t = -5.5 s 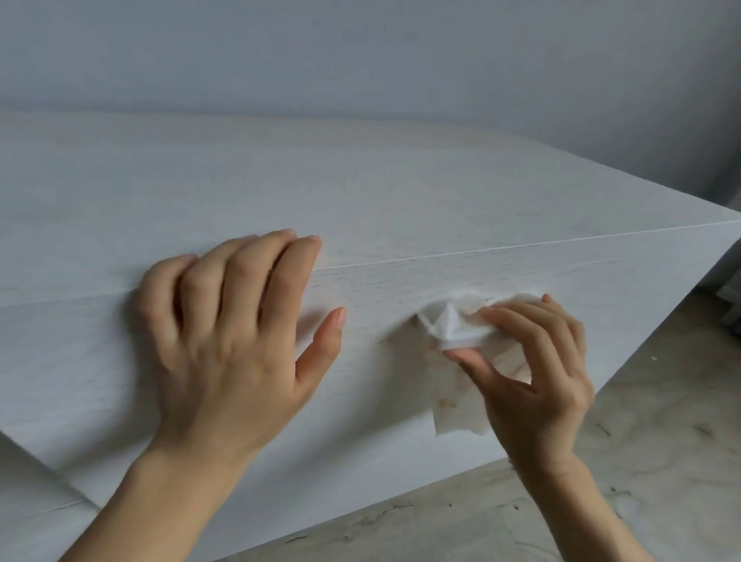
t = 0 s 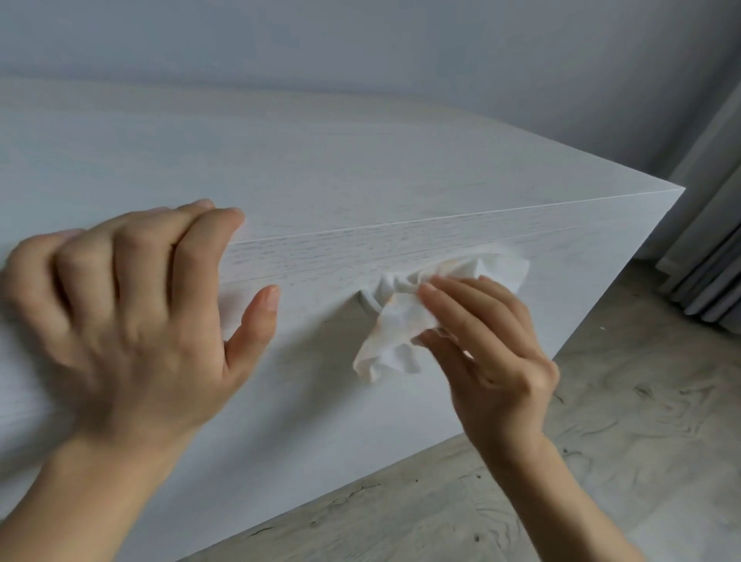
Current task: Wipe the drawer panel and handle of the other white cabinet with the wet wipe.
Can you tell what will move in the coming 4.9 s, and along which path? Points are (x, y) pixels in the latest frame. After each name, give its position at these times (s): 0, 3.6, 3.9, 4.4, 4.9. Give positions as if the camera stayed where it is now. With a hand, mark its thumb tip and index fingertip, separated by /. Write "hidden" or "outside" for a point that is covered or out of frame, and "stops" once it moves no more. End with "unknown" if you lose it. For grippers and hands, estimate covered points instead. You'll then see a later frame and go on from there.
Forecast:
white wet wipe: (417, 308) (367, 345) (363, 340) (384, 350) (380, 340)
left hand: (267, 268)/(235, 199) (263, 269)/(226, 201) (254, 271)/(218, 211) (253, 262)/(211, 207) (252, 254)/(210, 203)
right hand: (411, 314)/(425, 283) (382, 317)/(390, 293) (380, 316)/(395, 296) (396, 315)/(409, 297) (400, 312)/(415, 293)

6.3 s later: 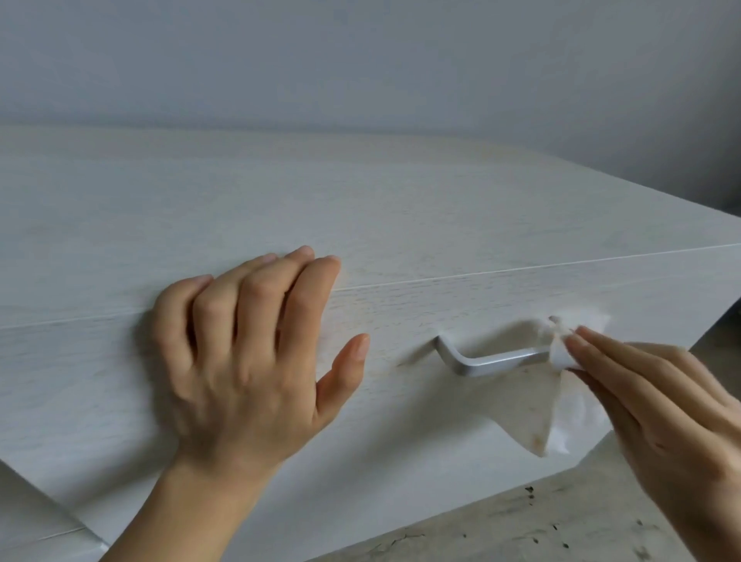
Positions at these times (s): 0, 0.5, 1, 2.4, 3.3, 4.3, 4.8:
white wet wipe: (558, 385) (585, 316) (538, 355) (435, 370) (506, 396) (432, 383) (516, 376)
left hand: (348, 307)/(304, 246) (347, 310)/(306, 247) (346, 315)/(313, 252) (346, 311)/(315, 251) (344, 312)/(320, 250) (347, 314)/(314, 254) (350, 317)/(312, 253)
right hand: (577, 353)/(577, 329) (575, 341)/(587, 342) (545, 343)/(532, 345) (451, 360)/(463, 346) (508, 361)/(521, 347) (439, 352)/(441, 339) (531, 350)/(560, 328)

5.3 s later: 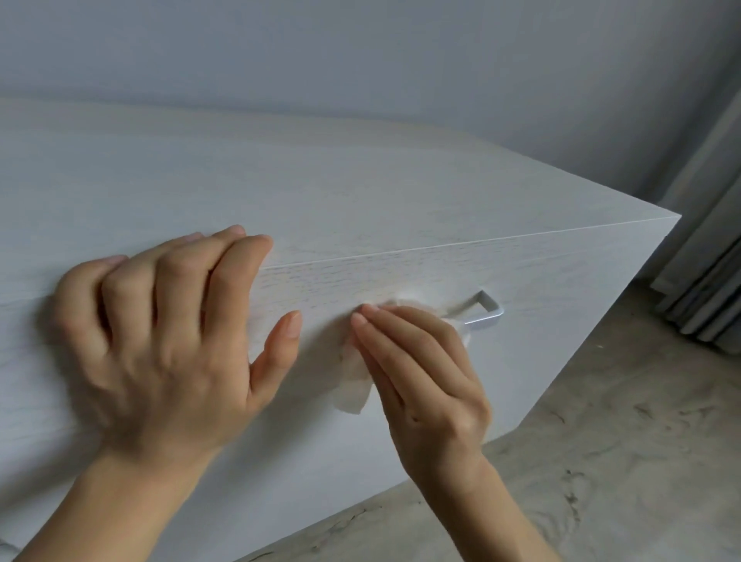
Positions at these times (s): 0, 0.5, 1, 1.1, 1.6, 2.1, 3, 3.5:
white wet wipe: (361, 359) (427, 335) (404, 340) (383, 358) (391, 371) hidden hidden hidden
left hand: (281, 292)/(251, 229) (278, 292)/(255, 229) (293, 290)/(256, 223) (278, 290)/(252, 226) (290, 310)/(257, 259) unknown
right hand: (367, 334)/(364, 313) (467, 316)/(478, 291) (437, 322)/(446, 305) (411, 329)/(415, 315) (425, 317)/(420, 319) unknown

